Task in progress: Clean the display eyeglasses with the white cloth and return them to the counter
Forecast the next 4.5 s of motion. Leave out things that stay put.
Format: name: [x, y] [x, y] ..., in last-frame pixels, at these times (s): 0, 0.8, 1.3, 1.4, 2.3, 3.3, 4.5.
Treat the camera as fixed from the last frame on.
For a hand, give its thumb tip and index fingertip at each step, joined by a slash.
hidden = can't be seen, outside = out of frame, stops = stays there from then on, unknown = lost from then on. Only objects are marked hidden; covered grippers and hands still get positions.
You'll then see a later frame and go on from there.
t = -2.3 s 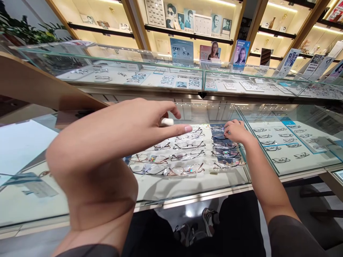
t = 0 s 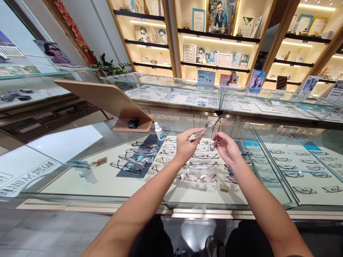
dark thin-rimmed eyeglasses: [214, 133] [211, 139] [209, 136] [208, 136] [228, 125] [224, 133] [217, 133]
white cleaning cloth: [193, 136] [197, 141] [192, 136] [192, 136] hidden [185, 139] [188, 132]
small white spray bottle: [159, 131] [159, 131] [159, 131] [159, 131] [160, 127] [190, 132] [192, 131]
left hand: [205, 131]/[204, 131] [210, 134]/[206, 138] [206, 132]/[199, 135] [205, 132]/[198, 134] [170, 129]/[156, 124] [194, 130]/[196, 131] [201, 132]/[195, 135]
right hand: [217, 133]/[218, 135] [215, 134]/[217, 139] [221, 130]/[221, 132] [222, 129]/[223, 131] [235, 125]/[235, 126] [222, 134]/[223, 136] [216, 135]/[218, 139]

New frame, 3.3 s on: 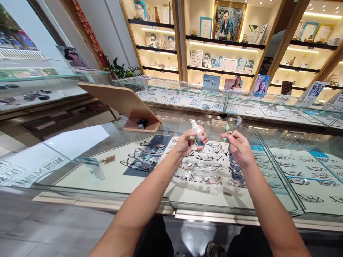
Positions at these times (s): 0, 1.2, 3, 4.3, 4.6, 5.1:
dark thin-rimmed eyeglasses: [229, 136] [222, 136] [229, 132] [221, 137] stops
white cleaning cloth: [191, 141] [193, 134] hidden [213, 146] stops
small white spray bottle: [197, 133] [199, 133] hidden [166, 133] stops
right hand: [228, 136]/[228, 139] [222, 138]/[223, 141] [226, 133]/[228, 136] [219, 138]/[221, 140] stops

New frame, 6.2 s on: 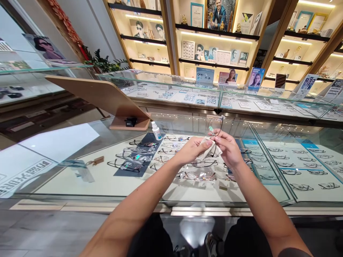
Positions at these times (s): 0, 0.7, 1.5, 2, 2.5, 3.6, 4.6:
dark thin-rimmed eyeglasses: [215, 133] [216, 133] [207, 137] [207, 137] [204, 137] [207, 133] [220, 85]
white cleaning cloth: [208, 146] [209, 145] [201, 135] [200, 134] [199, 135] [195, 138] [178, 95]
left hand: [215, 140]/[204, 153] [213, 138]/[209, 149] [195, 122]/[205, 130] [210, 139]/[207, 130] [196, 123]/[202, 129] [212, 141]/[204, 122] [211, 94]/[189, 65]
right hand: [213, 137]/[212, 140] [215, 136]/[213, 138] [207, 141]/[208, 145] [205, 143]/[206, 148] [205, 141]/[209, 147] [214, 136]/[215, 140] [231, 101]/[243, 79]

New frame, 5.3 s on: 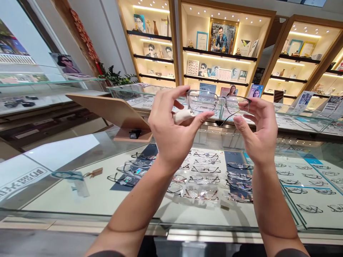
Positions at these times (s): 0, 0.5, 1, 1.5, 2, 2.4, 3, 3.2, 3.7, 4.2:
white cleaning cloth: [183, 116] [182, 115] [183, 114] [184, 115] [187, 114] [188, 116] [194, 121] [195, 122] [190, 118] [190, 117]
left hand: [214, 116]/[194, 85] [212, 118]/[195, 86] [212, 115]/[195, 83] [210, 113]/[193, 79] [213, 114]/[192, 80] [207, 113]/[185, 80] [218, 119]/[194, 87] [218, 124]/[195, 89] [213, 121]/[192, 83] [211, 120]/[190, 84]
right hand: [233, 119]/[245, 97] [236, 116]/[251, 94] [236, 115]/[250, 93] [235, 115]/[245, 93] [231, 119]/[249, 93] [231, 115]/[245, 93] [247, 110]/[243, 97] [252, 108]/[243, 100] [259, 108]/[253, 102] [259, 108]/[253, 103]

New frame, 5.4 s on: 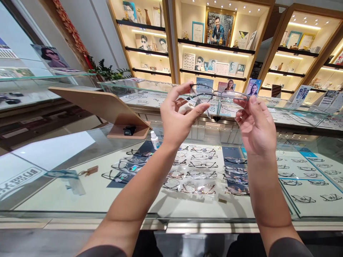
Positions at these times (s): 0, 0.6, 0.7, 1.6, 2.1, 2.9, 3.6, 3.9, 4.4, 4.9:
dark thin-rimmed eyeglasses: [219, 96] [219, 97] [219, 97] [217, 99] [214, 99] [215, 120] [228, 114] [230, 143] [233, 154] [234, 157]
white cleaning cloth: [186, 108] [188, 108] [186, 109] [187, 113] [185, 111] [195, 130] [186, 124] [190, 140] [198, 170] [196, 182]
left hand: [207, 109]/[194, 83] [207, 110]/[194, 84] [208, 111]/[192, 83] [212, 115]/[188, 80] [210, 104]/[187, 77] [206, 106]/[211, 108] [204, 131]/[198, 127] [203, 146]/[195, 142] [205, 176]/[198, 168] [192, 185]/[193, 183]
right hand: [251, 96]/[239, 98] [248, 97]/[237, 99] [248, 96]/[238, 99] [245, 97]/[237, 96] [241, 100]/[232, 100] [217, 117]/[211, 106] [228, 125]/[233, 125] [234, 149]/[235, 148] [232, 151]/[232, 154] [232, 149]/[231, 151]

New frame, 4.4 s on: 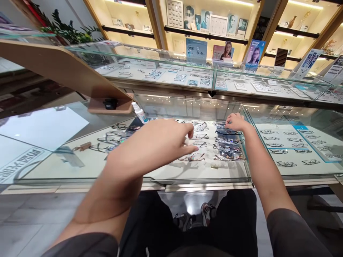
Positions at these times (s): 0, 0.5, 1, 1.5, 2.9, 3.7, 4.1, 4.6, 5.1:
white cleaning cloth: [187, 141] [189, 153] [189, 146] [178, 112] [183, 120] [176, 113] [176, 114] [179, 114] [143, 107]
small white spray bottle: [140, 113] [140, 113] [140, 113] [140, 113] [140, 113] [140, 113] [140, 113] [140, 113] [155, 109]
light metal-frame eyeglasses: hidden hidden [231, 110] [191, 108] [198, 113] [188, 103] [189, 103] [198, 104] [207, 101]
left hand: [195, 146]/[187, 139] [185, 155]/[187, 154] [191, 151]/[191, 153] [192, 108]/[187, 112] [199, 119]/[194, 122] [189, 107]/[188, 112] [190, 109]/[188, 112] [188, 107]/[190, 110] [147, 97]/[135, 100]
right hand: [226, 126]/[225, 128] [226, 123]/[225, 126] [235, 103]/[232, 104] [195, 109]/[199, 114] [200, 113]/[209, 103] [212, 116]/[209, 106] [198, 119]/[197, 109] [190, 119]/[190, 113] [196, 114]/[194, 108]

